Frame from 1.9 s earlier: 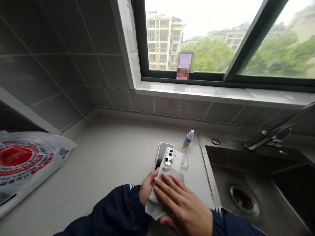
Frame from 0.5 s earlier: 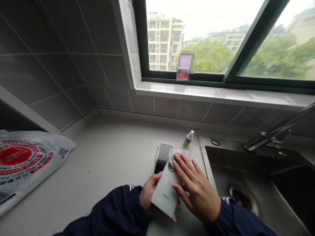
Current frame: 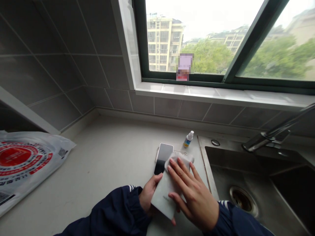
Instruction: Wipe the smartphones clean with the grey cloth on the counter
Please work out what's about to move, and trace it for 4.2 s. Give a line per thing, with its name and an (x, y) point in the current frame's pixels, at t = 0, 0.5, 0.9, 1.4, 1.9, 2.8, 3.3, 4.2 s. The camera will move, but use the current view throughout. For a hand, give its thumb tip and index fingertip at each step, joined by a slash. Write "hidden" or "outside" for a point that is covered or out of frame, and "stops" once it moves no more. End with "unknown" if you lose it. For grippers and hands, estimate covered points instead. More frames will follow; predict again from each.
white-backed smartphone with oval camera: (172, 185) (170, 183) (166, 181) (171, 186) (172, 189) (168, 182) (171, 185) (171, 188)
grey cleaning cloth: (179, 167) (173, 178) (164, 190) (174, 177) (180, 171) (168, 193) (174, 180) (180, 173)
left hand: (163, 172)/(183, 184) (162, 173)/(177, 175) (159, 168)/(177, 183) (161, 173)/(176, 174) (163, 173)/(182, 193) (160, 168)/(179, 181) (161, 170)/(180, 175) (162, 171)/(182, 181)
right hand: (172, 192)/(169, 168) (167, 213)/(159, 182) (164, 234)/(151, 207) (169, 207)/(162, 179) (174, 189)/(170, 166) outside/(152, 200) (167, 213)/(159, 184) (174, 194)/(168, 170)

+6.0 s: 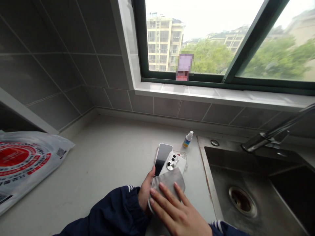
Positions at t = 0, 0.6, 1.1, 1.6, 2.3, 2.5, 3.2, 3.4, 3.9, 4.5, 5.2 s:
white-backed smartphone with oval camera: (167, 182) (170, 187) (168, 183) (163, 176) (170, 187) (172, 196) (170, 185) (170, 186) (170, 187) (171, 191) (172, 190)
grey cleaning cloth: (165, 194) (175, 176) (171, 180) (165, 187) (179, 172) (180, 177) (171, 200) (169, 200) (179, 191) (175, 192) (176, 201)
left hand: (158, 167)/(177, 181) (159, 169)/(180, 176) (157, 167)/(179, 174) (152, 164)/(175, 170) (155, 167)/(182, 184) (159, 170)/(185, 195) (156, 166)/(180, 182) (156, 167)/(183, 182) (156, 167)/(183, 178) (159, 168)/(183, 177) (157, 167)/(185, 181)
right hand: outside/(151, 201) (169, 203)/(163, 176) (164, 212)/(160, 181) outside/(156, 206) (178, 193)/(175, 165) (177, 192)/(173, 165) outside/(154, 209) outside/(157, 215) (183, 216)/(173, 181) (165, 224)/(160, 184) outside/(167, 204)

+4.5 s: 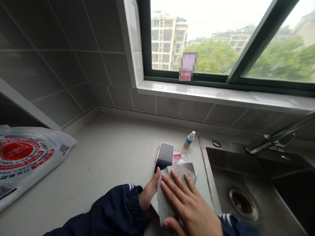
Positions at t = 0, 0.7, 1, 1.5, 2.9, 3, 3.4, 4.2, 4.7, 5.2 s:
white-backed smartphone with oval camera: (172, 190) (172, 189) (172, 189) (172, 190) (170, 185) (170, 186) (173, 197) (173, 187) (168, 181) (172, 188)
grey cleaning cloth: (176, 192) (177, 201) (180, 196) (183, 182) (172, 201) (174, 200) (180, 186) (170, 202) stops
left hand: (161, 167)/(184, 177) (158, 166)/(186, 181) (159, 166)/(186, 179) (156, 166)/(185, 182) (155, 164)/(183, 175) (156, 164)/(184, 176) (160, 168)/(188, 185) (158, 167)/(176, 185) (154, 164)/(180, 173) (160, 167)/(185, 183)
right hand: (165, 223)/(161, 183) outside/(167, 204) (187, 225)/(173, 191) (185, 201)/(181, 170) (177, 235)/(163, 203) (179, 230)/(165, 197) (177, 203)/(172, 172) (162, 222)/(152, 207) outside/(158, 211) (165, 230)/(156, 195)

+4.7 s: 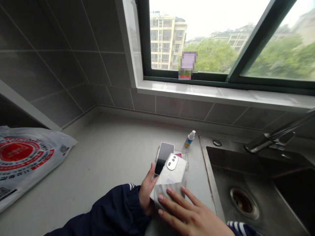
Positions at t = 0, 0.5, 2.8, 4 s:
white-backed smartphone with oval camera: (169, 181) (173, 187) hidden (174, 187)
grey cleaning cloth: (169, 201) (169, 200) (170, 203) (187, 205)
left hand: (154, 163)/(181, 173) (161, 167)/(185, 182) unknown
right hand: outside/(159, 210) (166, 230)/(156, 195) (161, 226)/(155, 205) (176, 187)/(180, 196)

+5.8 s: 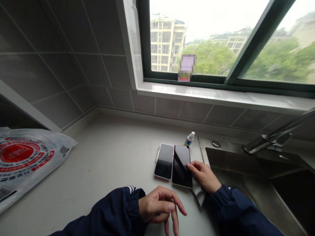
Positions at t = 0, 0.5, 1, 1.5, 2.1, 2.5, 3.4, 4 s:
grey cleaning cloth: (198, 190) (199, 182) (196, 177) (194, 179) (193, 179) (193, 179) (194, 179) (191, 185)
smaller black-screen smartphone with pale rim: (164, 161) (164, 161) (164, 161) (165, 161) (163, 160) (164, 157) (162, 165) (162, 177)
left hand: (176, 206)/(187, 214) (168, 184)/(174, 184) (165, 185)/(172, 163) (160, 166)/(156, 153) (160, 167)/(154, 153) (160, 167)/(159, 153) (156, 169)/(166, 159) (159, 171)/(177, 175)
right hand: (186, 163)/(189, 170) (192, 160)/(197, 167) (197, 157)/(196, 161) (196, 159)/(195, 163) (195, 159)/(193, 164) (195, 160)/(193, 164) (194, 160)/(192, 164) (190, 163)/(188, 165)

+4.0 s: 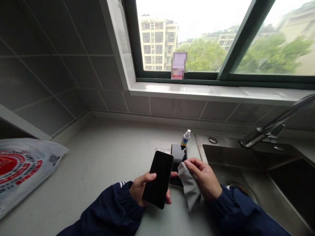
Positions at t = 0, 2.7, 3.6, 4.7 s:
grey cleaning cloth: (190, 185) (168, 177) (161, 194) (161, 199)
smaller black-screen smartphone with pale rim: (158, 179) (161, 191) (165, 185) (166, 188)
left hand: (155, 174)/(175, 176) (156, 166)/(173, 170) (155, 164)/(171, 184) (154, 165)/(170, 190)
right hand: (187, 162)/(185, 165) (170, 200)/(162, 180) (163, 228)/(153, 212) (161, 227)/(152, 216)

